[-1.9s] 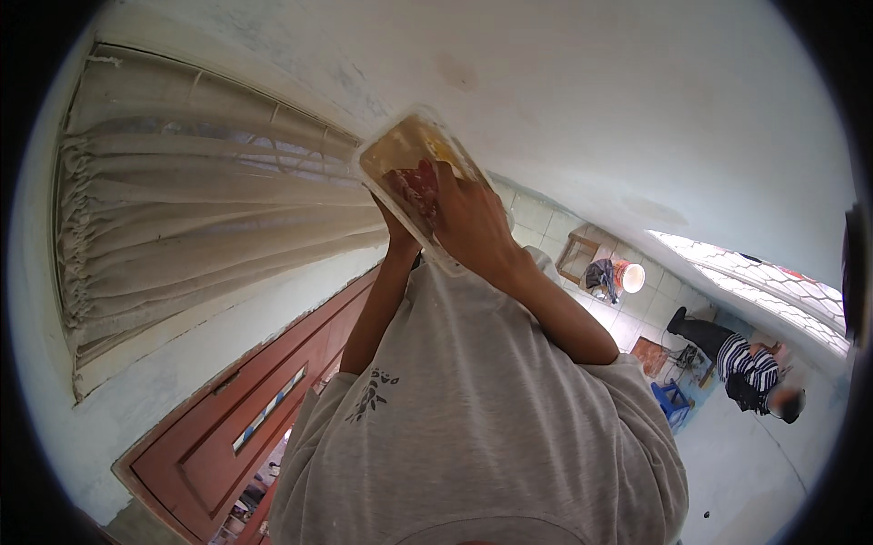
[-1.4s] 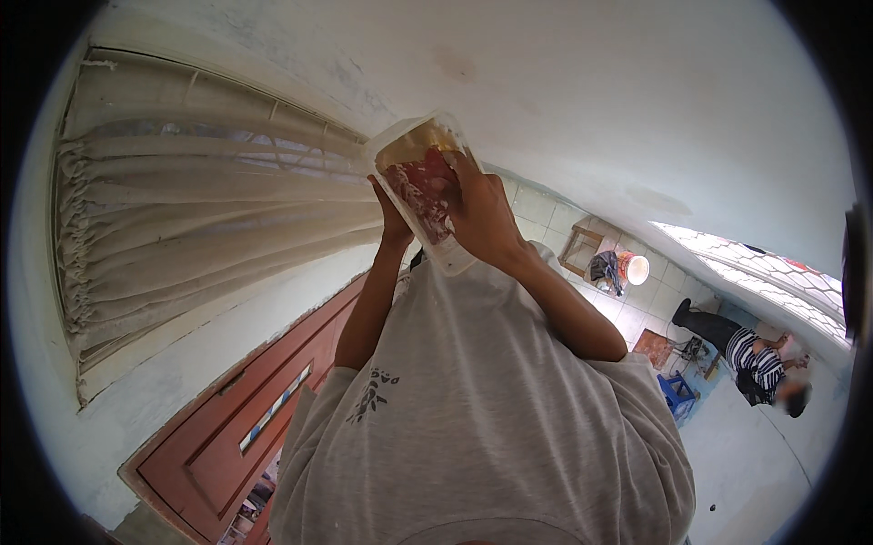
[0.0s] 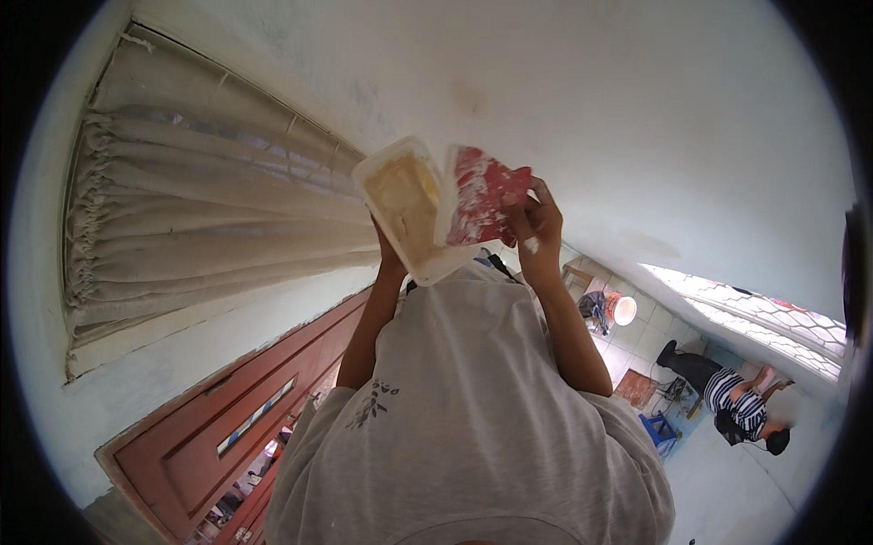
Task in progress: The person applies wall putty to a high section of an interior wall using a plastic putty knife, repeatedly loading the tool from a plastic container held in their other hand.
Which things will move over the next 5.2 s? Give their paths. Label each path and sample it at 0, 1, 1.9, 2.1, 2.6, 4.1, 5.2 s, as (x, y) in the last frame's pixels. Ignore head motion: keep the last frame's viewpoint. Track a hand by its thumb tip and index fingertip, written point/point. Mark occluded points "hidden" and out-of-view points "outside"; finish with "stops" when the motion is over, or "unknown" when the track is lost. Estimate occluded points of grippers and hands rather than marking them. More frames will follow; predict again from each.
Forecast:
clear plastic putty container: (412, 210) (394, 232) (366, 231) (367, 232) (359, 232) (358, 217) (359, 209)
red plastic putty knife: (482, 195) (496, 160) outside outside hidden hidden hidden
left hand: (387, 212)/(400, 191) (356, 252)/(382, 226) (323, 247)/(349, 216) (321, 248)/(348, 218) (313, 253)/(336, 220) (317, 240)/(340, 207) (314, 232)/(338, 200)
right hand: (508, 197)/(508, 182) (514, 173)/(510, 174) outside outside unknown

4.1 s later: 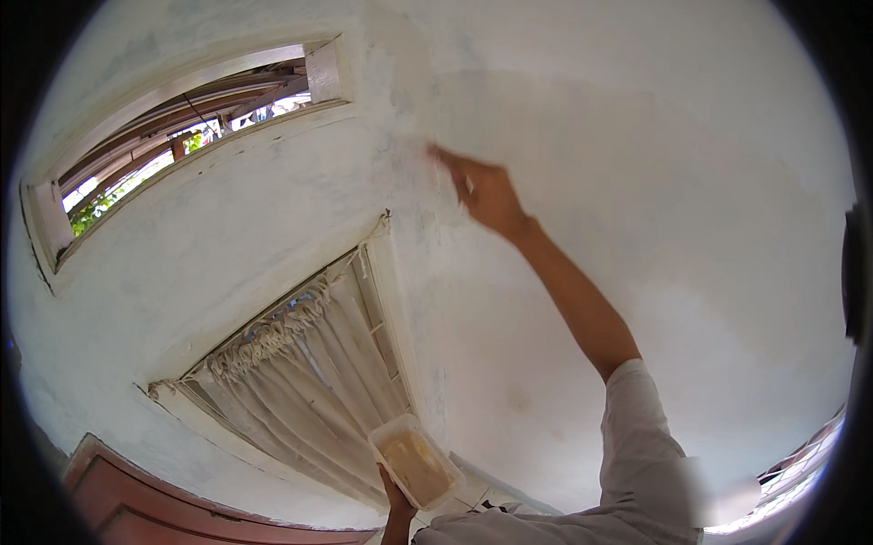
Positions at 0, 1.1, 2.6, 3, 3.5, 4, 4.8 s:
clear plastic putty container: (415, 463) (418, 458) (417, 449) (408, 456) (403, 452) (410, 449) (434, 464)
red plastic putty knife: (436, 158) (399, 39) (423, 11) (420, 227) (393, 82) (483, 356) (430, 463)
left hand: (377, 467)/(401, 451) (377, 461)/(401, 446) (379, 455)/(404, 439) (376, 463)/(398, 445) (373, 465)/(392, 443) (367, 458)/(387, 438) (390, 468)/(409, 450)
right hand: (453, 173)/(432, 147) (417, 62)/(400, 37) (439, 36)/(423, 19) (444, 240)/(424, 219) (409, 109)/(393, 83) (499, 371)/(495, 364) (441, 468)/(440, 455)

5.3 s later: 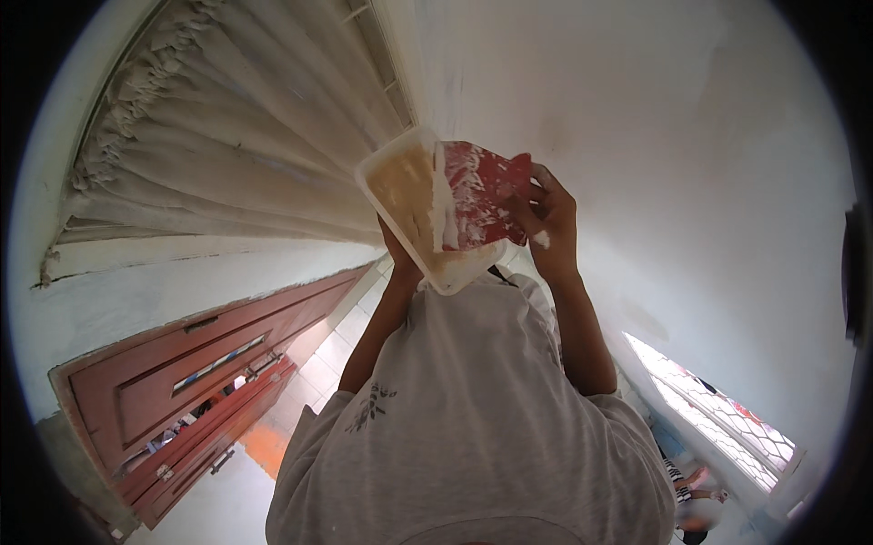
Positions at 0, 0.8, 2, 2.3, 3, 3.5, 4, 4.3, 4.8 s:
clear plastic putty container: (426, 210) (431, 189) (411, 191) (413, 186) (416, 186) (414, 189) (414, 183) (412, 186) (406, 204)
red plastic putty knife: (479, 195) outside hidden hidden hidden hidden hidden hidden (562, 29)
left hand: (389, 207)/(408, 186) (382, 194)/(411, 168) (364, 207)/(394, 176) (365, 200)/(398, 173) (369, 198)/(403, 173) (369, 204)/(398, 178) (369, 200)/(400, 174) (366, 204)/(391, 177) (362, 215)/(386, 189)
right hand: (504, 194)/(506, 171) outside unknown

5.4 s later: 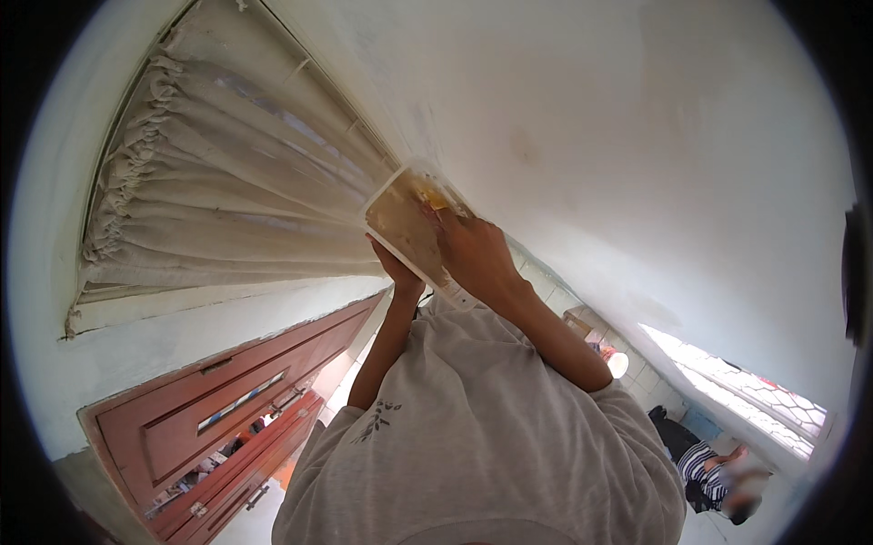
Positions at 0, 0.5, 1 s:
clear plastic putty container: (424, 230) (404, 241) (412, 251)
red plastic putty knife: (431, 213) (411, 236) (403, 253)
right hand: (439, 235)/(443, 225) (436, 258)/(431, 235) (429, 257)/(422, 238)

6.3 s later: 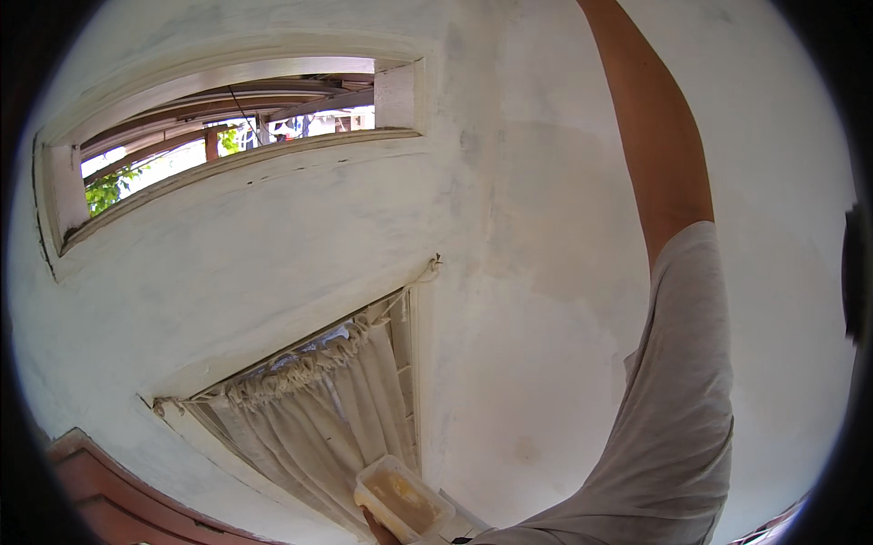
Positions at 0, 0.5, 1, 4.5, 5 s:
red plastic putty knife: hidden (517, 2) (539, 5) (524, 5) outside

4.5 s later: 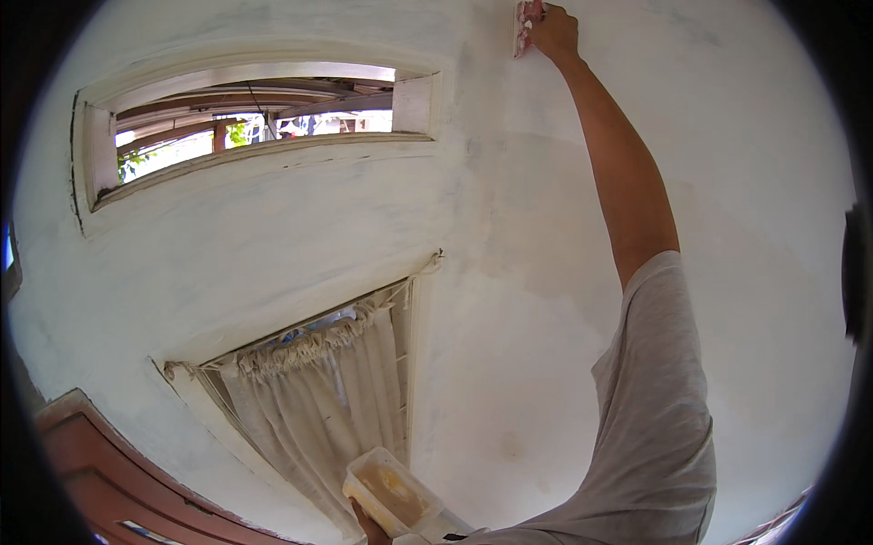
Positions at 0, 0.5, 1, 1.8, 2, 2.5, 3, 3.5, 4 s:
red plastic putty knife: (527, 26) (529, 22) (496, 35) (509, 30) (516, 31) (487, 44) (513, 84) (532, 62) (494, 54)
right hand: (525, 13)/(532, 15) outside/(534, 10) (492, 22)/(502, 27) (490, 19)/(497, 23) (521, 7)/(528, 18) (479, 50)/(491, 49) (508, 76)/(518, 79) (531, 53)/(537, 62) (497, 28)/(505, 37)

